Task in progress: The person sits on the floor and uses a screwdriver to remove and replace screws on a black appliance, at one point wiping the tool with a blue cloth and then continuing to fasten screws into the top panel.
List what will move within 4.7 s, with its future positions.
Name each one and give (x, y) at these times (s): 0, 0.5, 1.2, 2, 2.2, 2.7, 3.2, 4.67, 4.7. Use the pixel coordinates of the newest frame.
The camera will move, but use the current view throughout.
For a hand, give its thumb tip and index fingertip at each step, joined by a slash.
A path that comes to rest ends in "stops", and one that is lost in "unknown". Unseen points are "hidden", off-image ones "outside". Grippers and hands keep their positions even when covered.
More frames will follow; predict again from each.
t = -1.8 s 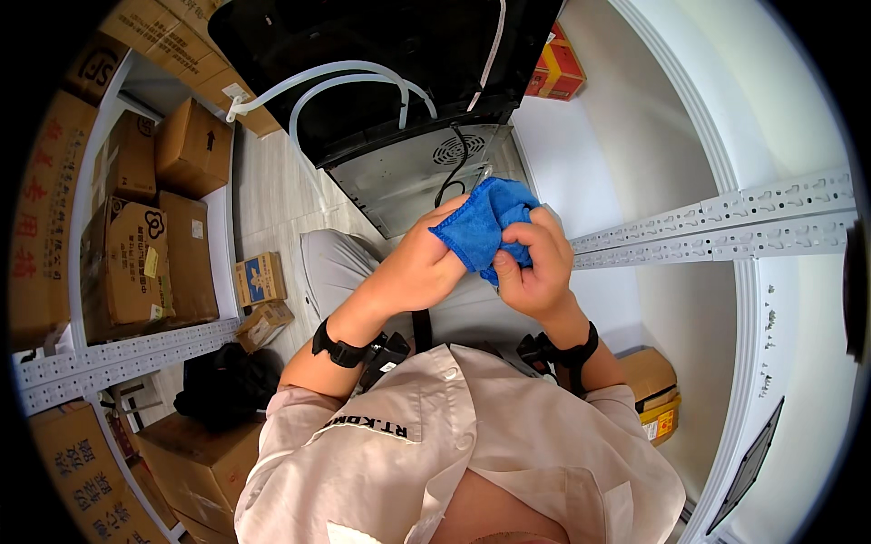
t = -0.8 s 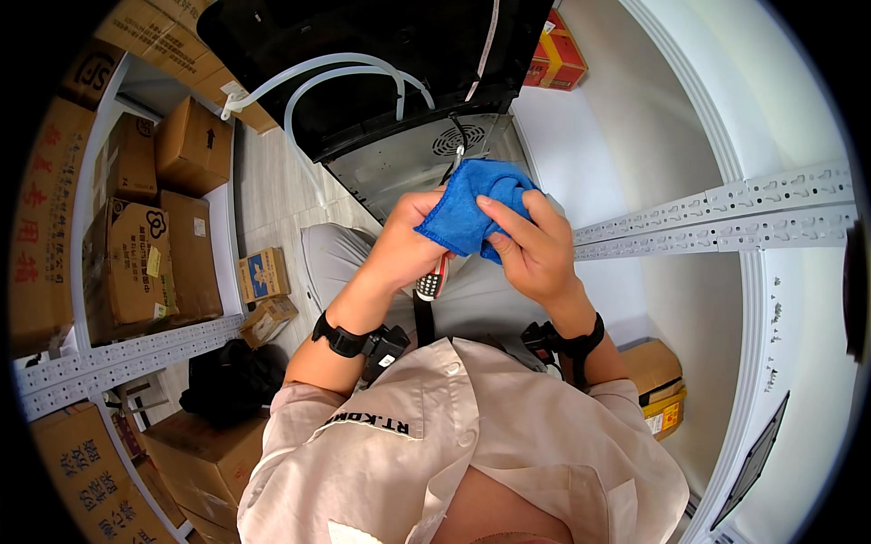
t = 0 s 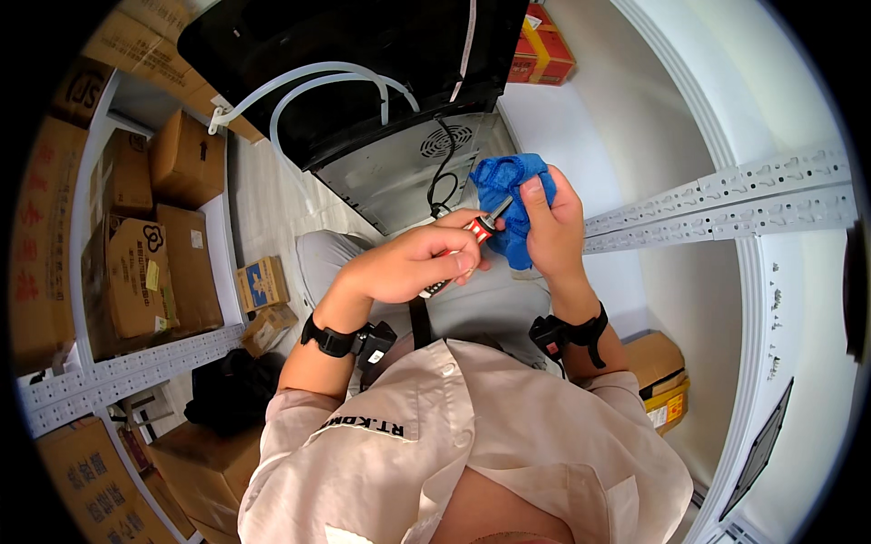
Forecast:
blue cloth: (512, 197) (515, 191) (558, 210) (528, 209) (531, 199) (575, 188) (583, 176) stops
stars-and-stripes screwdriver: (472, 234) (471, 234) (431, 183) (482, 145) (503, 147) (498, 176) (489, 164) (518, 197) (517, 197)
left hand: (477, 256)/(464, 276) (438, 228)/(436, 257) (416, 203)/(426, 222) (448, 173)/(468, 193) (487, 171)/(496, 190) (488, 194)/(486, 216) (484, 187)/(485, 205) (383, 154)/(390, 150) (386, 157)/(391, 152)
right hand: (525, 175)/(512, 172) (513, 190)/(502, 171) (590, 219)/(566, 178) (512, 302)/(502, 241) (537, 249)/(537, 224) (603, 176)/(613, 173) (598, 170)/(622, 172) (527, 249)/(524, 194) (527, 251)/(523, 196)

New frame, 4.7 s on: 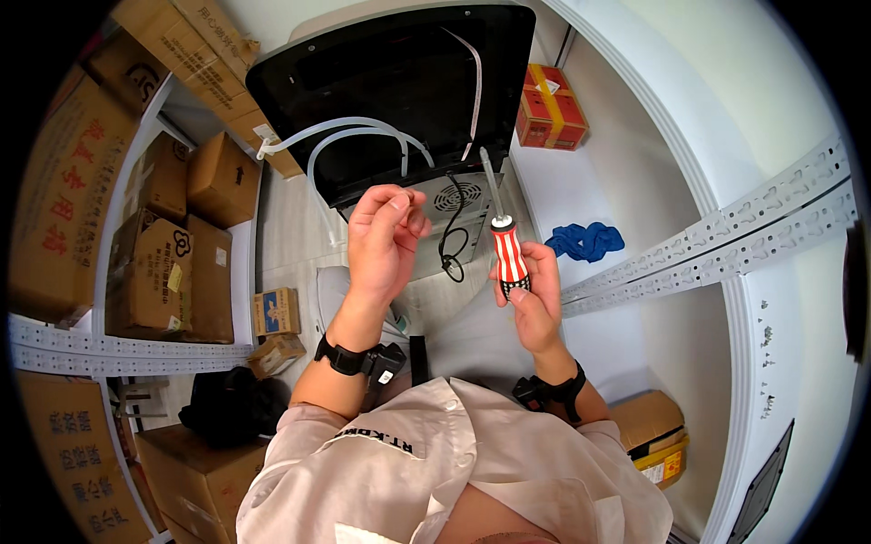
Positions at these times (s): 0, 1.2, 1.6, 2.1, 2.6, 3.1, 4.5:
stars-and-stripes screwdriver: (508, 245) (478, 267) (473, 270) (474, 233) (485, 160) (473, 108) hidden
small metal screw: hidden (409, 201) (405, 191) (433, 145) (435, 72) (430, 38) hidden
left hand: (399, 200)/(403, 197) (393, 201)/(403, 194) (393, 194)/(408, 187) (420, 141)/(437, 134) (436, 88)/(456, 85) (452, 91)/(470, 78) (422, 69)/(450, 69)
right hand: (514, 292)/(514, 244) (504, 304)/(493, 264) (505, 304)/(487, 265) (479, 289)/(496, 240) (488, 213)/(507, 164) (475, 156)/(497, 110) unknown

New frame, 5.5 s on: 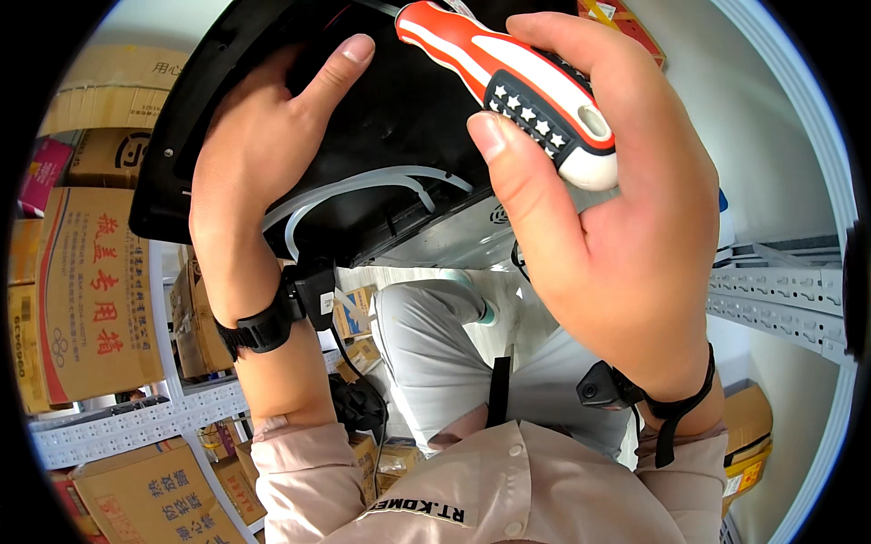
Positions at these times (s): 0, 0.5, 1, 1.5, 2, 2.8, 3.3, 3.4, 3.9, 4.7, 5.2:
black appliance top panel: (381, 120) (352, 124) (328, 132) (324, 134) (367, 120) (366, 115) (371, 110) (358, 116) (338, 117) (351, 130) (352, 129)
left hand: (371, 47)/(313, 50) (373, 37)/(327, 32) (412, 44)/(317, 20) (422, 35)/outside (359, 57)/(321, 34) (361, 41)/(343, 49) (356, 46)/(328, 28) (360, 45)/(333, 31) (465, 44)/(365, 5) (369, 61)/(326, 23) (428, 73)/(336, 14)

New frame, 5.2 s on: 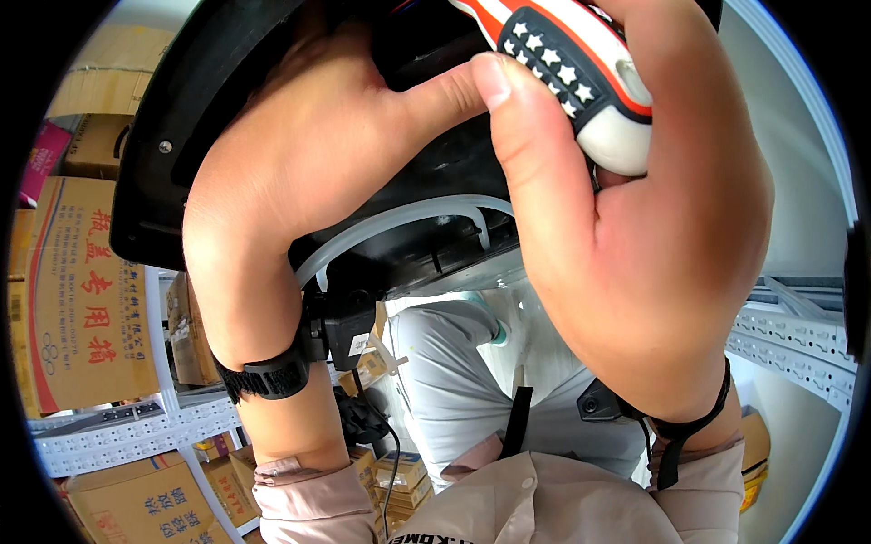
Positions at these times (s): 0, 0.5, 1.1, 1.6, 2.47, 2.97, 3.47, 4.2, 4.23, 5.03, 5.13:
stars-and-stripes screwdriver: hidden hidden outside (461, 37) outside outside outside outside outside outside (469, 8)
black appliance top panel: (435, 163) (446, 168) (390, 120) (382, 113) (379, 136) (391, 116) (388, 120) (398, 125) (396, 127) (393, 121) (397, 119)
left hand: (541, 103)/outside (423, 100)/(404, 37) (364, 8)/(424, 37) outside/(434, 50) (487, 79)/outside (462, 76)/(402, 58) (446, 76)/(411, 56) (455, 86)/(429, 76) (454, 87)/(428, 77) (448, 91)/(425, 78) (450, 93)/(426, 79)

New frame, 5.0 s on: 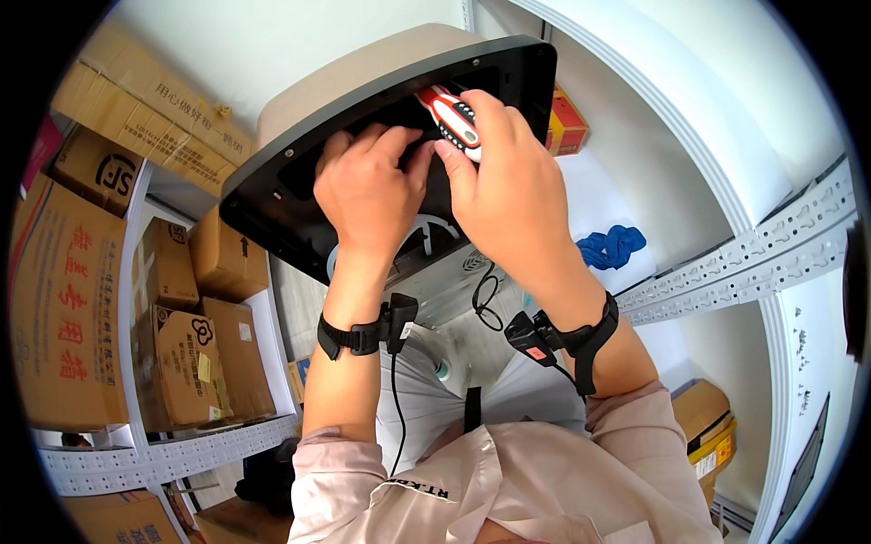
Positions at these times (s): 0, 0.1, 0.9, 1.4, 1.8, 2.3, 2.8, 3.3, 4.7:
stars-and-stripes screwdriver: (442, 109) (442, 114) (445, 119) (473, 140) (601, 209) (681, 248) (677, 245) (685, 257) (757, 419)
left hand: (421, 147)/(413, 140) (423, 148)/(414, 141) (427, 148)/(418, 141) (429, 141)/(412, 134) (419, 151)/(408, 133) (399, 148)/(398, 127) (398, 148)/(395, 128) (403, 155)/(386, 121) (787, 325)/(785, 313)
right hand: (443, 152)/(469, 106) (445, 154)/(471, 105) (449, 159)/(477, 111) (492, 195)/(521, 148) (629, 261)/(639, 225) (701, 294)/(700, 266) (697, 290)/(695, 262) (693, 306)/(701, 274) (744, 455)/(758, 430)

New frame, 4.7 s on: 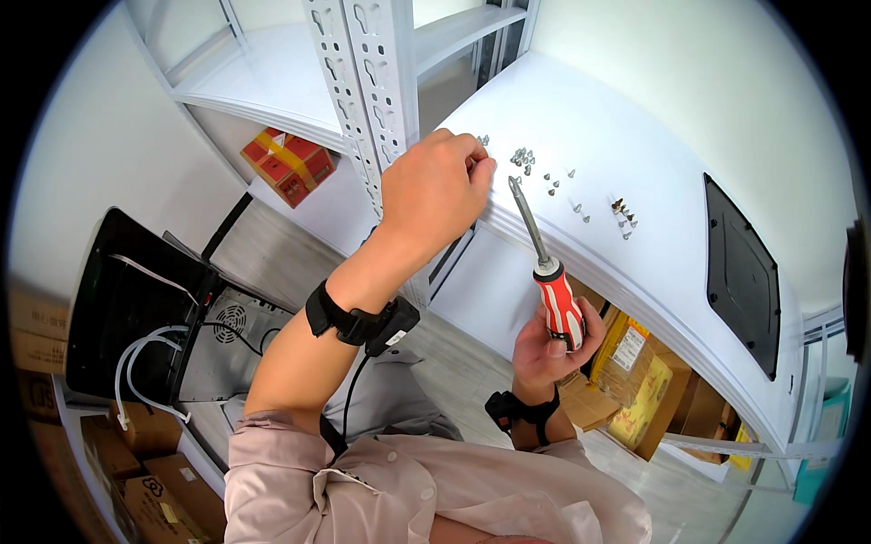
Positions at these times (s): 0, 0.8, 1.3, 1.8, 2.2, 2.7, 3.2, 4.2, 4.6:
stars-and-stripes screwdriver: (554, 292) (319, 295) (183, 354) (150, 373) (156, 356) (165, 353) (178, 330) (179, 324) (159, 295)
small metal screw: hidden (202, 264) (130, 339) (106, 359) (110, 349) (104, 348) (114, 321) (124, 318) (104, 287)
left hand: (485, 166)/(475, 158) (188, 267)/(207, 257) (121, 342)/(133, 331) (102, 369)/(107, 355) (106, 358)/(113, 339) (99, 359)/(109, 334) (120, 314)/(96, 304) (127, 292)/(104, 296) (123, 294)/(108, 302)
right hand: (559, 347)/(579, 299) (350, 337)/(359, 282) (221, 377)/(193, 341) (184, 396)/(155, 360) (189, 373)/(158, 356) (197, 374)/(170, 354) (208, 356)/(185, 328) (202, 348)/(175, 319) (181, 327)/(162, 289)

